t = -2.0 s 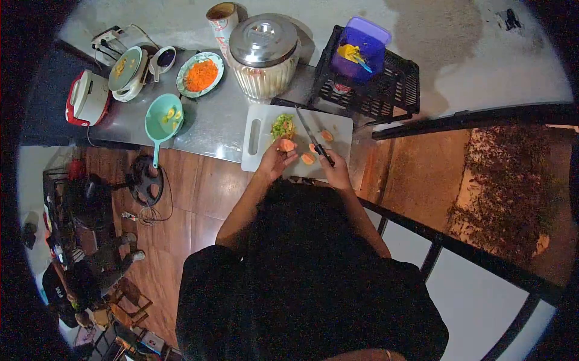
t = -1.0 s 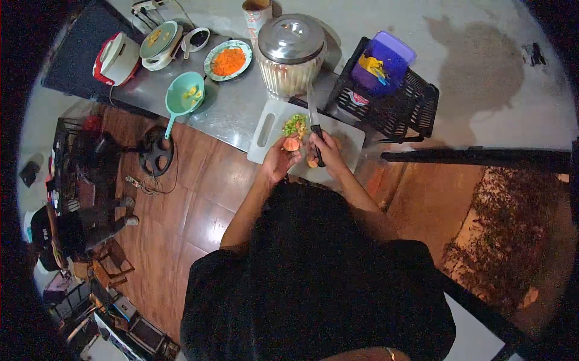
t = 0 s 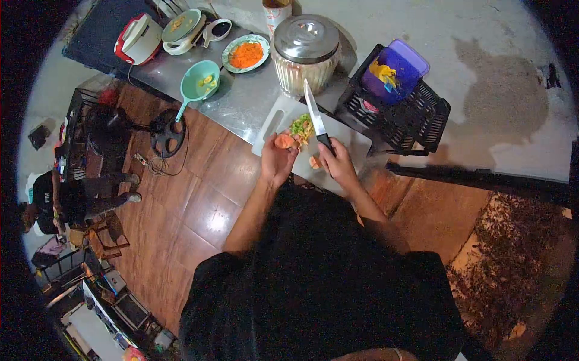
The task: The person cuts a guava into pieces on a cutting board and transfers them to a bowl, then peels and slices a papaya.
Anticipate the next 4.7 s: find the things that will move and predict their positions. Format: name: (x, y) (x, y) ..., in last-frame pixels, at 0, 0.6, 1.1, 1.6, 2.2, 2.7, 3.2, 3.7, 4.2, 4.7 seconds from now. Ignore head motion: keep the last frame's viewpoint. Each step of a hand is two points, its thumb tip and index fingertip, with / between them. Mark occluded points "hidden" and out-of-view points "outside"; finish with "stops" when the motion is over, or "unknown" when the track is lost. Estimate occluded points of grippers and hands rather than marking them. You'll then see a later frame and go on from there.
black-handled kitchen knife: (318, 119) (306, 141) (310, 156) (317, 156) (296, 180) (294, 181) (291, 180) (293, 179) (307, 151) (310, 146)
rounded pink-orange fruit piece: (284, 141) (295, 150) (304, 167) (303, 170) (299, 161) (299, 164) (295, 166) (294, 165) (275, 168) hidden
left hand: (275, 132)/(290, 131) (278, 131)/(305, 123) (280, 150)/(316, 140) (274, 159)/(315, 146) (268, 156)/(300, 137) (267, 160)/(303, 143) (274, 160)/(300, 148) (267, 165)/(290, 149) (252, 164)/(272, 150) (311, 164)/(314, 143)
right hand: (320, 146)/(322, 151) (329, 174)/(332, 163) (335, 189)/(340, 180) (340, 191)/(340, 181) (333, 204)/(332, 185) (331, 205)/(332, 188) (327, 202)/(327, 186) (326, 200)/(327, 182) (332, 177)/(336, 159) (326, 162)/(330, 151)

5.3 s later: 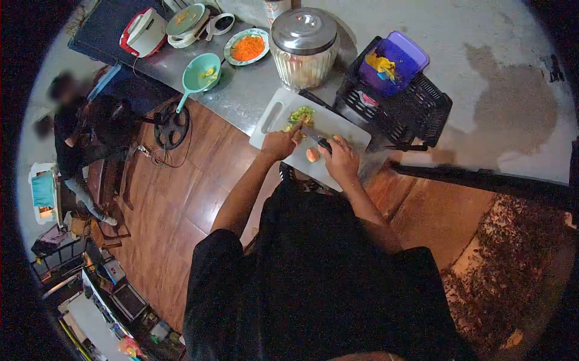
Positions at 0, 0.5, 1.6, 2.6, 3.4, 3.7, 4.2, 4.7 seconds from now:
black-handled kitchen knife: (313, 136) (327, 129) (313, 117) (304, 156) (315, 172) (312, 180) (308, 181) (339, 153)
rounded pink-orange fruit piece: hidden (281, 135) (298, 156) (292, 164) (280, 158) (281, 159) (288, 156) (283, 149)
left hand: (293, 143)/(302, 118) (274, 125)/(288, 119) (293, 156)/(290, 130) (269, 150)/(307, 141) (252, 150)/(289, 134) (251, 151)/(291, 134) (258, 147)/(299, 137) (261, 139)/(294, 130)
right hand: (325, 150)/(330, 140) (336, 153)/(336, 154) (310, 157)/(311, 155) (331, 189)/(333, 176) (343, 203)/(349, 192) (339, 209)/(344, 199) (333, 211)/(333, 208) (359, 182)/(343, 193)

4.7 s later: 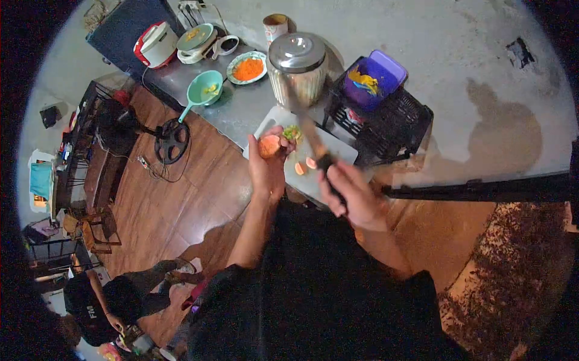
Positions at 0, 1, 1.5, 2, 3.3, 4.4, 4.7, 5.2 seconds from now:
black-handled kitchen knife: (314, 140) (311, 160) (331, 171) (347, 179) (320, 156) (334, 176) (340, 179) (328, 159)
rounded pink-orange fruit piece: (269, 145) hidden hidden hidden (218, 99) (209, 92) stops
left hand: (250, 135)/(279, 130) (291, 156)/(293, 133) (289, 154)/(285, 153) (295, 146)/(299, 148) (216, 96)/(220, 97) (290, 161)/(288, 162) (304, 170)/(300, 164) (294, 158)/(293, 159)
right hand: (332, 165)/(319, 179) (317, 177)/(317, 178) (332, 185)/(333, 187) (346, 194)/(346, 197) (311, 169)/(312, 173) (326, 184)/(326, 185) (334, 189)/(334, 190) (326, 177)/(325, 180)

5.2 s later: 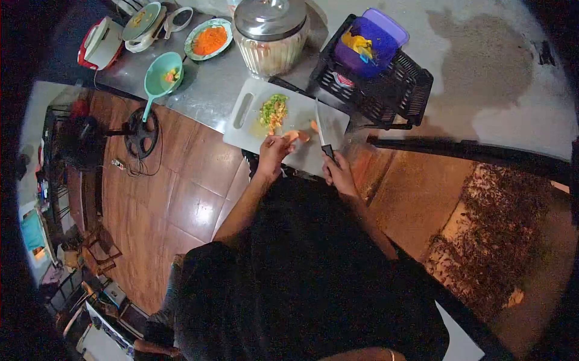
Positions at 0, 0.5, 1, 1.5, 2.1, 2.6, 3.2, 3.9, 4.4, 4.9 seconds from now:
black-handled kitchen knife: (323, 135) (291, 104) (269, 145) (275, 143) (272, 151) stops
pink-orange fruit wedge: (289, 137) (264, 142) (253, 154) (263, 167) (255, 180) (258, 186) (261, 187) (268, 180) (271, 169) (269, 166)
left hand: (284, 138)/(283, 140) (251, 134)/(271, 124) (226, 149)/(264, 135) (233, 166)/(273, 144) (215, 205)/(272, 146) (220, 215)/(274, 140) (212, 200)/(284, 149) (222, 177)/(289, 154) (228, 157)/(291, 153) (222, 151)/(286, 148)
right hand: (324, 156)/(322, 158) (303, 142)/(298, 142) (302, 173)/(303, 156) (308, 177)/(309, 159) (306, 187)/(306, 171) (304, 193)/(306, 177) (301, 196)/(302, 185) (302, 192)/(303, 192) (302, 186)/(299, 179) (299, 185)/(298, 197)

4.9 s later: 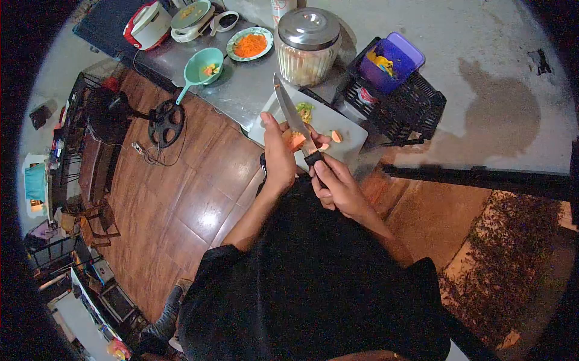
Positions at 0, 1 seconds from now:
pink-orange fruit wedge: (294, 140) (302, 123)
left hand: (257, 116)/(310, 130) (279, 107)/(309, 123)
right hand: (317, 163)/(314, 176) (308, 138)/(302, 151)

